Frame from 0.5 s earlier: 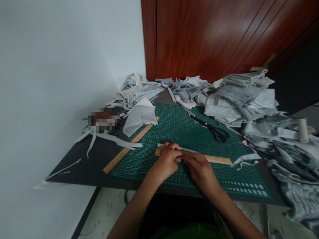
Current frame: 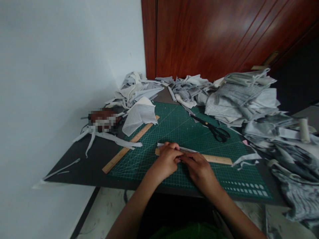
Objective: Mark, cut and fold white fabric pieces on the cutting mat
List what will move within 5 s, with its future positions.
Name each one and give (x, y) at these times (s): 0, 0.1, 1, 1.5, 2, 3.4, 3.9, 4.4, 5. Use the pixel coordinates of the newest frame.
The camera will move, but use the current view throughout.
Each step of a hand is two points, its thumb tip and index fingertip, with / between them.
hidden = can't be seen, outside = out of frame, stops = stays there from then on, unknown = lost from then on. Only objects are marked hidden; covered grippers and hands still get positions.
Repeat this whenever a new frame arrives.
left hand: (178, 159)/(185, 160) (178, 158)/(185, 160) (175, 144)/(180, 149) (172, 142)/(181, 150) (174, 143)/(181, 151) (181, 154)/(183, 159) stops
right hand: (187, 162)/(179, 158) (187, 162)/(178, 158) (183, 160)/(175, 157) (177, 159)/(169, 157) (192, 162)/(182, 162) (204, 165)/(197, 162) (206, 163)/(199, 159) (203, 163)/(200, 162) (203, 166)/(196, 162)

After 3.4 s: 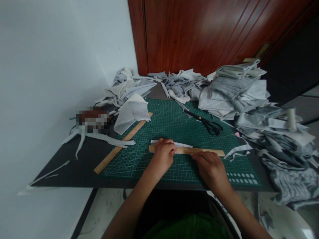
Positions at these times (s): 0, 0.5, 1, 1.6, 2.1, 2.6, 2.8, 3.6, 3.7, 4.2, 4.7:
right hand: (197, 159)/(191, 157) (199, 158)/(192, 154) (196, 157)/(193, 156) (197, 160)/(189, 157) (197, 159)/(191, 156) (195, 158)/(188, 155) (194, 158)/(187, 155) (191, 157)/(184, 156) (190, 158)/(182, 156) (197, 161)/(186, 155) (193, 157)/(184, 154)

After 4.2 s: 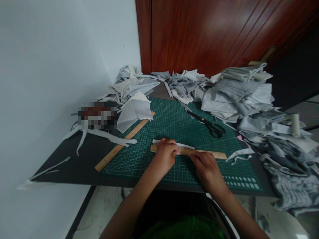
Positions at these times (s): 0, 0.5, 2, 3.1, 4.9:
pink tailor's chalk: hidden hidden (193, 154) (191, 139) (166, 232)
right hand: (199, 162)/(188, 156) (195, 159)/(186, 155) (195, 155)/(191, 154) (193, 140)/(189, 140) (162, 236)/(160, 236)

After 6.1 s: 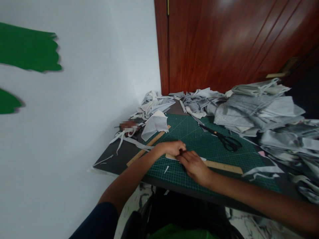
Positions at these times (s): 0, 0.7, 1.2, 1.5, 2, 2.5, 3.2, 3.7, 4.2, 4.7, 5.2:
left hand: (177, 156)/(179, 157) (179, 156)/(181, 158) (179, 158)/(181, 159) (177, 155)/(181, 159) (177, 155)/(184, 160) (178, 154)/(186, 160) (178, 155)/(185, 160) (178, 156)/(183, 160) (178, 155)/(183, 160) (181, 157)/(186, 160) (181, 157)/(187, 160)
right hand: (184, 163)/(176, 159) (180, 162)/(175, 163) (178, 163)/(175, 163) (176, 162)/(174, 163) (172, 162)/(169, 162) (170, 162)/(167, 160) (171, 163)/(169, 162) (182, 163)/(179, 164) (179, 162)/(176, 163) (191, 166)/(189, 166) (198, 166)/(194, 167)

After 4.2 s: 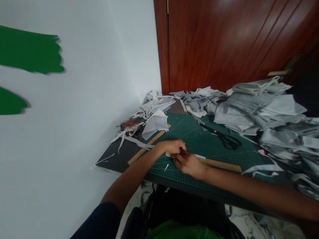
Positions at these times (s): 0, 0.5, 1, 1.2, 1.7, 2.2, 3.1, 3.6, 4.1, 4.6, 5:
left hand: (178, 154)/(183, 158) (181, 156)/(186, 159) (182, 156)/(187, 159) (181, 155)/(186, 159) (179, 155)/(185, 159) (178, 156)/(182, 158) (176, 152)/(185, 158) (177, 153)/(185, 158) (187, 158)/(185, 157) (183, 163)/(187, 161) (184, 165)/(189, 158)
right hand: (179, 160)/(176, 161) (191, 164)/(188, 165) (198, 164)/(193, 165) (197, 164)/(193, 164) (187, 162)/(183, 162) (179, 160)/(177, 160) (172, 160)/(169, 160) (169, 160)/(167, 160) (186, 163)/(182, 166) (172, 150)/(174, 154) (157, 141)/(153, 136)

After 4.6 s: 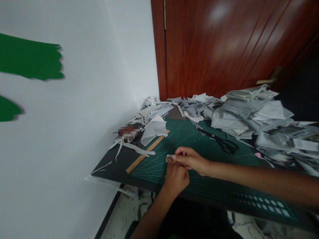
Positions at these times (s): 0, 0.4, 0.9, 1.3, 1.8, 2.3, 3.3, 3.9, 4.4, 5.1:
wooden ruler: (148, 151) (148, 151) (175, 147) (204, 161) (212, 166) (215, 168) (202, 162) (200, 159) (199, 160) (197, 159)
left hand: (184, 170)/(188, 167) (185, 171)/(190, 164) (188, 170)/(189, 163) stops
right hand: (173, 155)/(175, 160) (157, 147)/(153, 142) (177, 149)/(178, 147) (207, 162)/(213, 168) (218, 177)/(222, 174) (236, 177)/(233, 176) (208, 165)/(207, 167) (202, 160)/(202, 159) (194, 153)/(194, 153) (194, 152)/(190, 153)

